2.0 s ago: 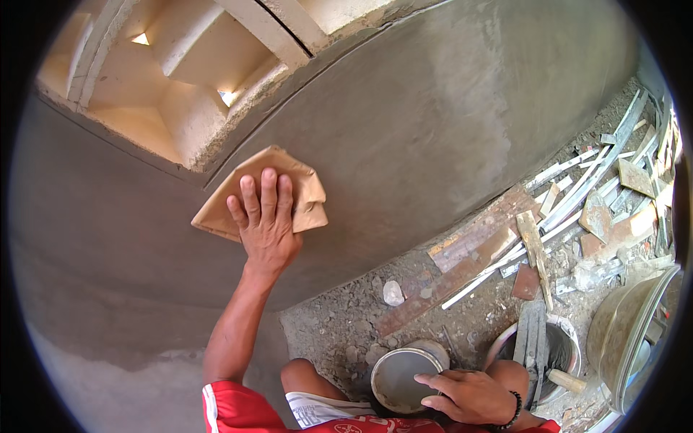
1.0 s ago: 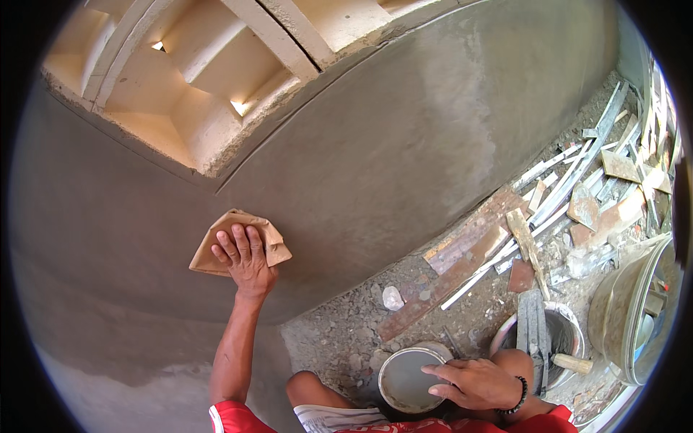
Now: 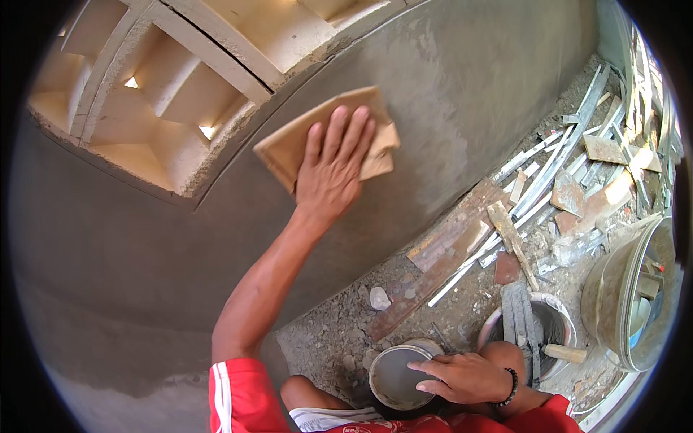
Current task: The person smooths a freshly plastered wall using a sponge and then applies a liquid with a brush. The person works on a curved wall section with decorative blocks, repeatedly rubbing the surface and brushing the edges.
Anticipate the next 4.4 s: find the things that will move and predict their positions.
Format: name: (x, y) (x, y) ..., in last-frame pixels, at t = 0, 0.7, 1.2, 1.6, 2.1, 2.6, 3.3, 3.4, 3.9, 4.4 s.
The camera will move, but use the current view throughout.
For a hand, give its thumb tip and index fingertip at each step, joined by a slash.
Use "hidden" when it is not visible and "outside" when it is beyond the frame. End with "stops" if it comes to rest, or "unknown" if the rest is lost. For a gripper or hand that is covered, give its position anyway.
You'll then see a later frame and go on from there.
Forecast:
folded brown paper pad: (328, 141) (362, 315) (360, 370) (490, 92) (329, 197) (362, 130) (346, 171) (380, 119) (444, 121) (410, 170)
left hand: (350, 162)/(368, 122) (359, 324)/(363, 303) (331, 343)/(354, 323) (307, 309)/(313, 293) (219, 335)/(216, 321) (111, 300)/(85, 289) (92, 274)/(67, 267) (92, 274)/(68, 267) (94, 267)/(69, 260) (92, 264)/(70, 256)
right hand: (423, 388)/(415, 366) (412, 386)/(410, 350) (389, 374)/(378, 335) (464, 78)/(473, 88) (296, 217)/(311, 184) (312, 145)/(357, 110) (316, 182)/(355, 149) (336, 136)/(378, 100) (412, 121)/(445, 110) (378, 169)/(413, 155)

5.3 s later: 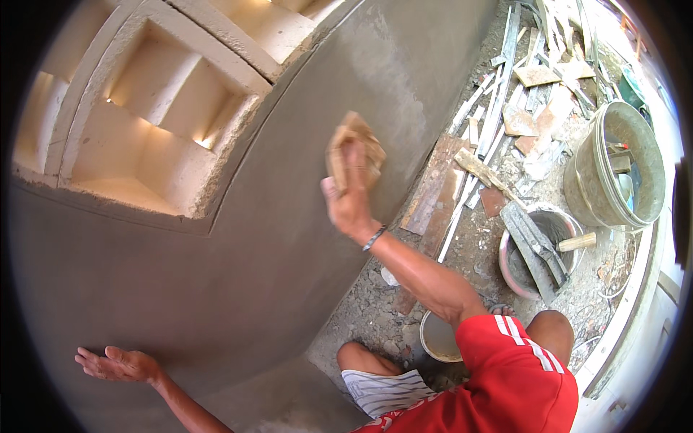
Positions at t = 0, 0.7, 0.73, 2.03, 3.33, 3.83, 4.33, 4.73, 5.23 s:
folded brown paper pad: (355, 154) (412, 92) (412, 114) (367, 183) (364, 141) (381, 168) (395, 185) (434, 140) (419, 72)
left hand: (107, 352)/(78, 346) (100, 347)/(73, 345) (100, 347)/(72, 345) (102, 348)/(77, 353) (106, 351)/(79, 344) (103, 350)/(76, 348) (93, 335)/(72, 345) (98, 341)/(73, 343) (104, 346)/(77, 348)
right hand: (324, 171)/(349, 134) (390, 80)/(412, 69) (390, 103)/(412, 94) (348, 184)/(374, 172) (330, 155)/(360, 117) (361, 162)/(386, 147) (378, 171)/(398, 168) (415, 126)/(426, 127) (393, 69)/(412, 55)

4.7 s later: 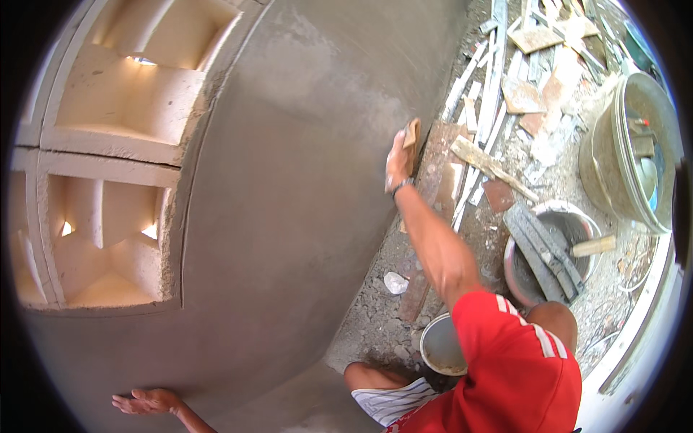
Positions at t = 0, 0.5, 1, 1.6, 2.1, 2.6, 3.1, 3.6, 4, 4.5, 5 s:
folded brown paper pad: (410, 141) (363, 77) (305, 114) (338, 32) (428, 53) (491, 86) (490, 115) (480, 126) (484, 122) (366, 101) (342, 217)
left hand: (134, 397)/(115, 401) (140, 400)/(119, 405) (141, 401)/(121, 407) (142, 403)/(120, 406) (162, 388)/(132, 393) (303, 162)/(287, 115) (325, 203)/(313, 160) (318, 165)/(305, 120) (347, 209)/(346, 172) (360, 390)/(335, 378) (368, 397)/(349, 387)
right hand: (384, 131)/(400, 126) (329, 85)/(354, 57) (277, 135)/(295, 83) (317, 65)/(332, 32) (441, 28)/(427, 35) (516, 69)/(489, 63) (517, 99)/(495, 91) (505, 107)/(482, 99) (497, 105)/(480, 93) (340, 100)/(369, 84) (327, 223)/(345, 195)

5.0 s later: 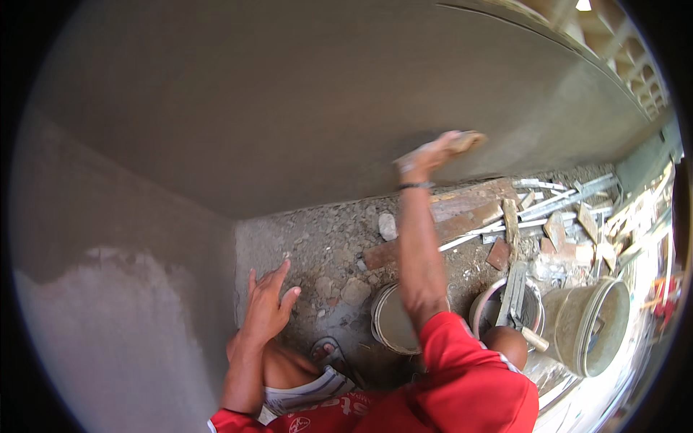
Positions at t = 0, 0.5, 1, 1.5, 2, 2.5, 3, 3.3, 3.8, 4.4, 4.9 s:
folded brown paper pad: (453, 146) (343, 191) (466, 106) (360, 33) (399, 132) (462, 164) (437, 180) (284, 114) (385, 135) (358, 171) (376, 172)
left hand: (296, 295)/(286, 265) (284, 296)/(275, 273) (304, 288)/(295, 263) (292, 296)/(282, 273) (279, 315)/(267, 292) (278, 323)/(265, 297) (297, 334)/(281, 304) (302, 360)/(284, 324) (289, 378)/(264, 344) (286, 388)/(263, 354) (295, 377)/(274, 341)
right hand: (454, 136)/(464, 141) (374, 174)/(357, 173) (424, 98)/(460, 98) (316, 85)/(317, 38) (402, 148)/(371, 149) (467, 171)/(442, 169) (440, 189)/(418, 184) (294, 145)/(255, 146) (388, 153)/(353, 161) (368, 185)/(339, 187) (382, 186)/(352, 183)

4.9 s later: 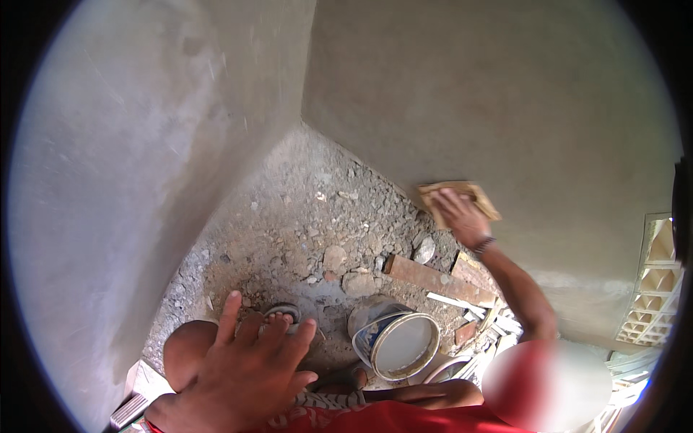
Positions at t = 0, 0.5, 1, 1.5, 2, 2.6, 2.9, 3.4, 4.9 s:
folded brown paper pad: (459, 202) (406, 60) (421, 174) outside (358, 75) (346, 136) (444, 161) (360, 129) (405, 1)
left hand: (314, 377)/(313, 323) (344, 390)/(349, 341) (312, 406)/(309, 354) (332, 395)/(337, 339) (315, 392)/(309, 347) (304, 407)/(299, 360) (291, 405)/(289, 359) (307, 407)/(297, 352) (315, 393)/(323, 345)
right hand: (452, 216)/(433, 191) (379, 85)/(357, 53) (416, 192)/(397, 169) outside (324, 87)/(311, 57) (332, 152)/(319, 128) (424, 175)/(406, 151) (349, 148)/(333, 126) (339, 9)/outside

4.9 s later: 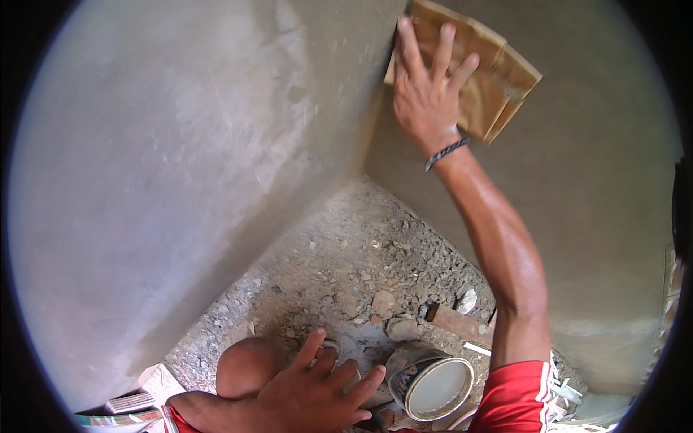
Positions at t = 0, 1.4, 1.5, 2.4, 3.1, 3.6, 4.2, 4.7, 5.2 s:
folded brown paper pad: (462, 70) (437, 91) (430, 94) (485, 51) (556, 105) (464, 107) (504, 153) (596, 150) hidden
left hand: (358, 414)/(375, 370) (360, 402)/(367, 360) (358, 403)/(364, 360) (395, 386)/(405, 345) (413, 410)/(433, 371) (420, 406)/(438, 370) (422, 407)/(436, 370) (419, 396)/(433, 361) (421, 390)/(429, 356)
right hand: (408, 75)/(402, 39) (380, 97)/(387, 79) (378, 102)/(384, 85) (436, 64)/(427, 22) (528, 132)/(504, 89) (435, 133)/(419, 97) (479, 172)/(464, 136) (555, 142)/(572, 103) unknown

